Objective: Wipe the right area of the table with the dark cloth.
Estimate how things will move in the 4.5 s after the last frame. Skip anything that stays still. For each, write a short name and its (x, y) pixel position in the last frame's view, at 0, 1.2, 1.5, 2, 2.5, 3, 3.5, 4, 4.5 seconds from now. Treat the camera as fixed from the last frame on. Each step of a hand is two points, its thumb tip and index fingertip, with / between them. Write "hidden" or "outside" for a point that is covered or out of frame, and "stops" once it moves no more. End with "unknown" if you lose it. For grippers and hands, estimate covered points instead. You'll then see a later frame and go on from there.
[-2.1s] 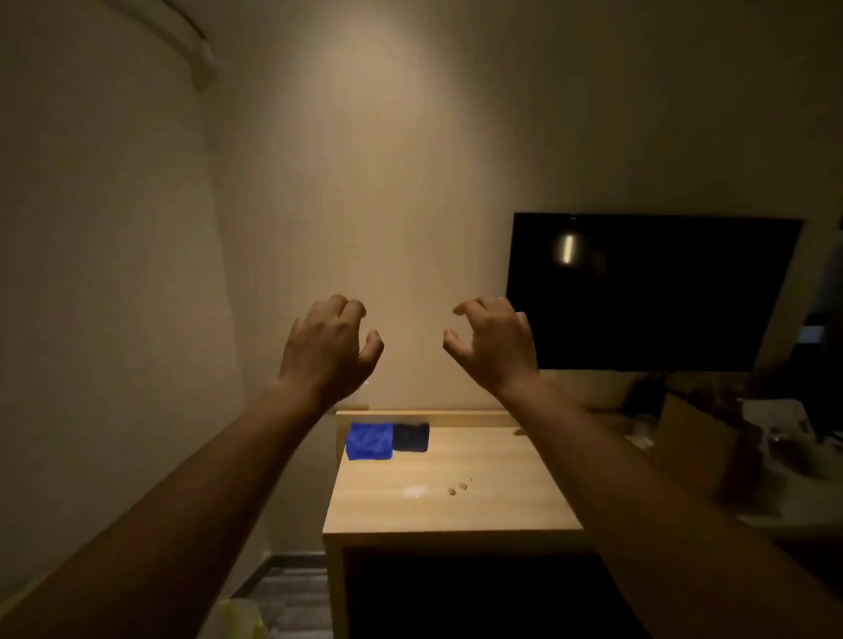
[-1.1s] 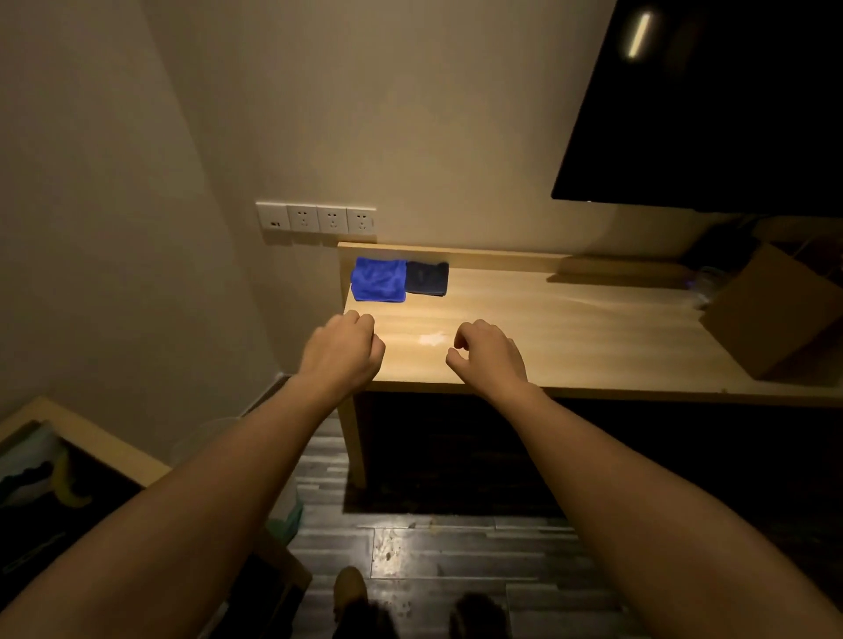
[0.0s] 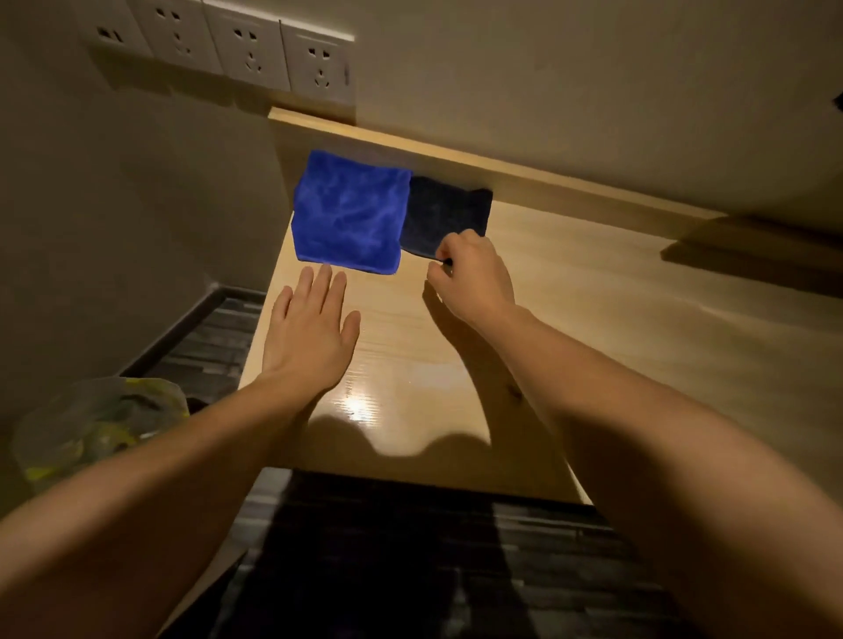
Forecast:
dark navy cloth: (445, 217) (437, 306) (426, 371) (402, 439) (475, 433) (507, 246) (503, 249) (501, 332) (494, 419)
left hand: (352, 308)/(335, 274) (352, 309)/(336, 272) (352, 310)/(337, 274) (346, 312)/(339, 283) (428, 332)/(413, 285) (434, 330)/(417, 285) stops
right hand: (436, 262)/(441, 256) (401, 315)/(412, 277) (384, 385)/(398, 339) (381, 450)/(382, 419) (479, 418)/(463, 406) (500, 235)/(490, 230) (483, 257)/(480, 227) (487, 340)/(482, 303) (482, 430)/(475, 391)

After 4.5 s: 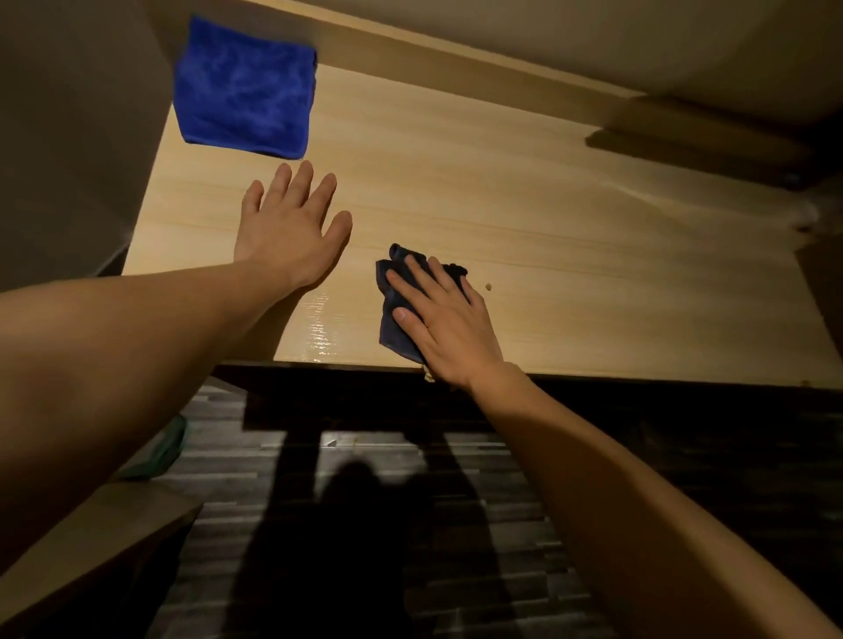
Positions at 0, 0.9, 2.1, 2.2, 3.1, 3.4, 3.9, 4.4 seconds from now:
dark navy cloth: (419, 303) (486, 207) (489, 189) (488, 210) (500, 383) (554, 300) (542, 163) (541, 143)
left hand: (345, 207)/(328, 171) (424, 228)/(402, 187) (426, 229)/(404, 185) (428, 230)/(405, 185) (443, 231)/(426, 191) (487, 240)/(456, 201) stops
right hand: (403, 306)/(394, 270) (490, 184)/(473, 167) (469, 195)/(461, 166) (471, 214)/(462, 184) (504, 363)/(478, 348) (565, 276)/(541, 262) (542, 142)/(528, 136) (527, 144)/(518, 119)

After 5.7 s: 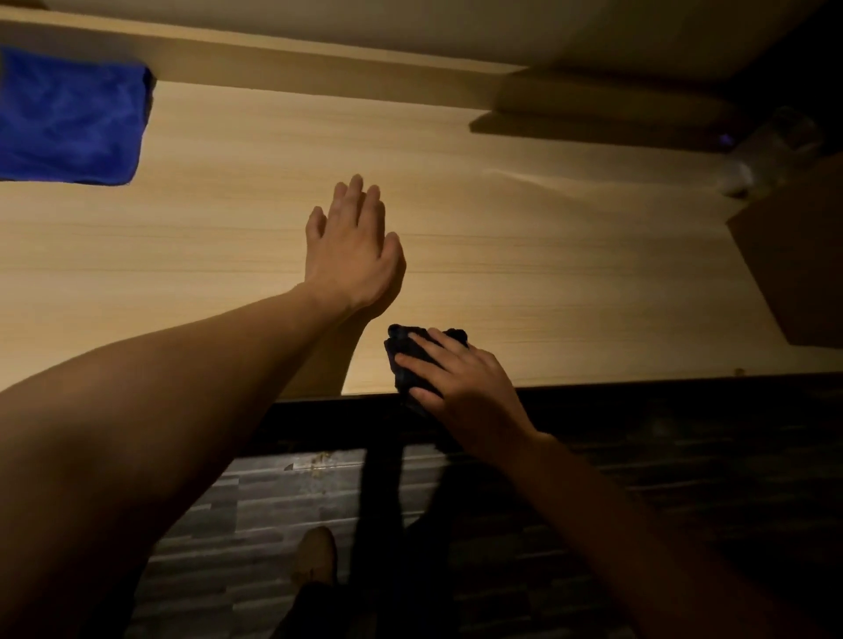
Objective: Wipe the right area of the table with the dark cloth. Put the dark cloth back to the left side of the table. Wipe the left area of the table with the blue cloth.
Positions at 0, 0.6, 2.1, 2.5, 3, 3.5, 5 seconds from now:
dark navy cloth: (423, 364) (487, 172) (508, 325) (512, 370) (446, 255) (289, 197) (188, 124)
bright blue cloth: (67, 120) (67, 120) (67, 120) (67, 120) (67, 120) (67, 120) (63, 177)
left hand: (392, 228)/(371, 186) (424, 235)/(396, 190) (426, 237)/(397, 193) (445, 239)/(420, 237) (465, 231)/(466, 225) (266, 160)/(273, 150) (103, 170)/(82, 118)
right hand: (415, 383)/(400, 353) (479, 156)/(471, 142) (494, 334)/(488, 292) (508, 360)/(492, 335) (447, 258)/(452, 158) (323, 158)/(315, 156) (244, 241)/(280, 199)

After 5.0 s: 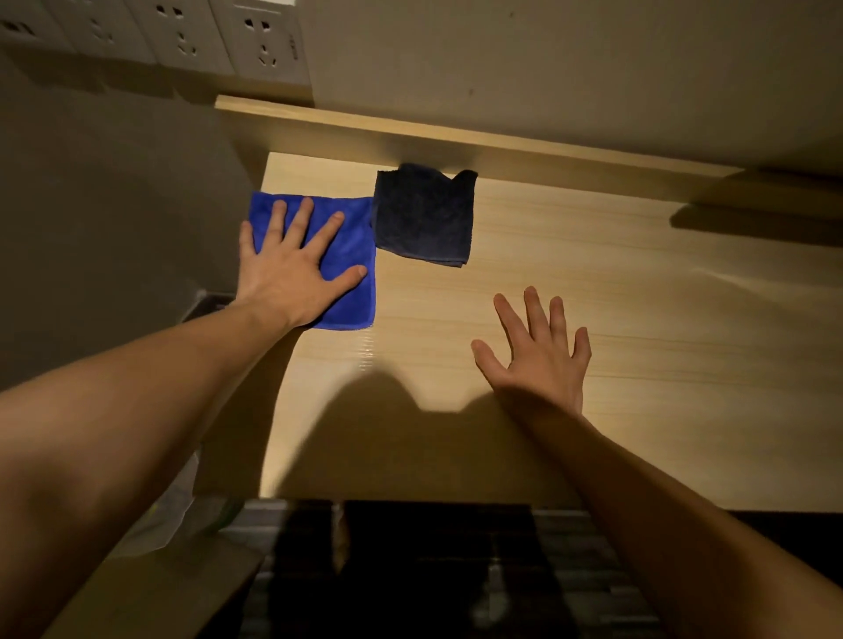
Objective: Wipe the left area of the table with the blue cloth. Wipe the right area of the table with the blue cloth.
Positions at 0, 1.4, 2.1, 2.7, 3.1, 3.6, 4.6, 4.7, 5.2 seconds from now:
bright blue cloth: (312, 260) (414, 294) (415, 338) (423, 431) (508, 426) (543, 250) (529, 248) (528, 265) (531, 375)
left hand: (363, 264)/(336, 208) (433, 283)/(430, 274) (473, 362)/(448, 300) (474, 464)/(451, 399) (535, 425)/(531, 389) (538, 264)/(507, 217) (442, 312)/(419, 268) stops
right hand: (481, 338)/(507, 294) (483, 340)/(508, 295) (545, 398)/(567, 344) (548, 401)/(569, 345) (549, 400)/(568, 344) (548, 398)/(568, 342) (479, 256)/(493, 210) (482, 274)/(495, 227) (483, 392)/(496, 332)

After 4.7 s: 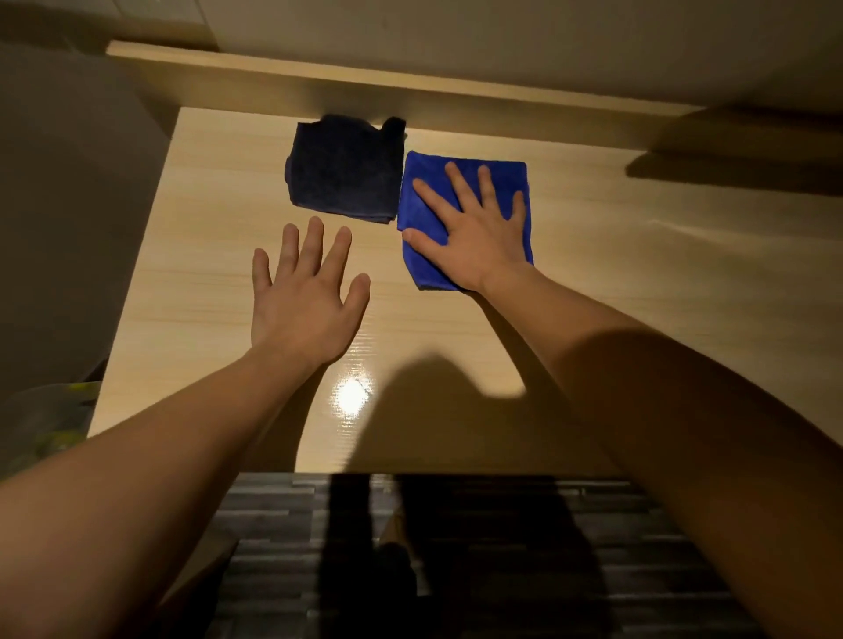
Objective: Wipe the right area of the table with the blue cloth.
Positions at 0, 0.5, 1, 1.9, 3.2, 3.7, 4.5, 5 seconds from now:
bright blue cloth: (465, 221) (465, 343) (466, 431) (544, 187) (573, 435) (652, 313) (631, 204) (667, 298)
left hand: (360, 271)/(338, 225) (362, 273)/(339, 226) (403, 276)/(398, 231) (467, 289)/(436, 238) (534, 299)/(522, 247) (568, 311)/(548, 256) stops
right hand: (408, 230)/(425, 179) (402, 355)/(420, 291) (430, 439)/(426, 393) (495, 189)/(507, 149) (537, 447)/(533, 401) (649, 306)/(638, 276) (582, 211)/(590, 165) (614, 304)/(621, 249)

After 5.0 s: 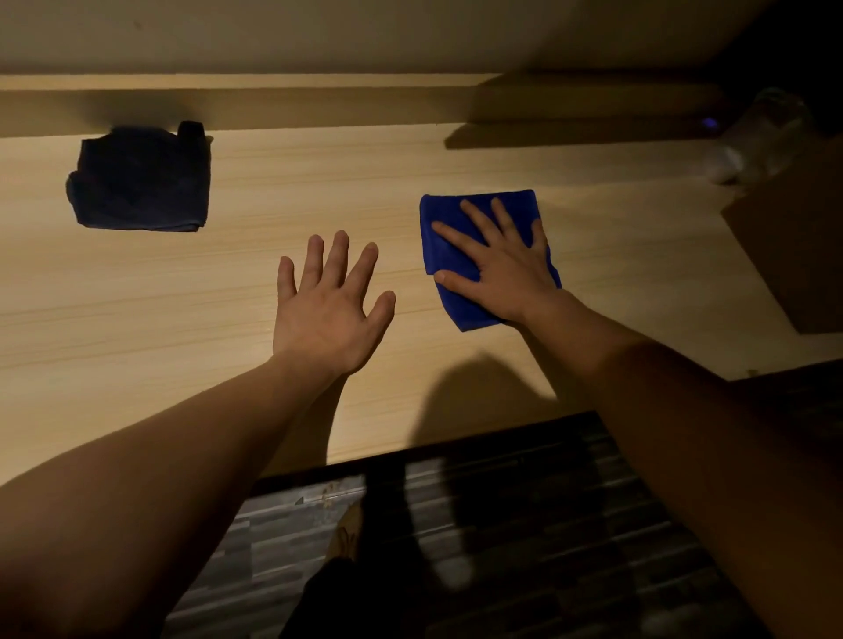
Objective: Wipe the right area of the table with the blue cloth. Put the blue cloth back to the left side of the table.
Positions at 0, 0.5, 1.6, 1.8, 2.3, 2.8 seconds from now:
bright blue cloth: (487, 258) (516, 352) (202, 534) (73, 505) outside outside
left hand: (388, 288)/(367, 240) (388, 289)/(368, 242) (215, 525)/(250, 458) (4, 510)/(46, 426) outside outside
right hand: (439, 272)/(441, 219) (469, 360)/(469, 306) outside/(205, 431) (89, 489)/(192, 349) outside outside/(29, 123)

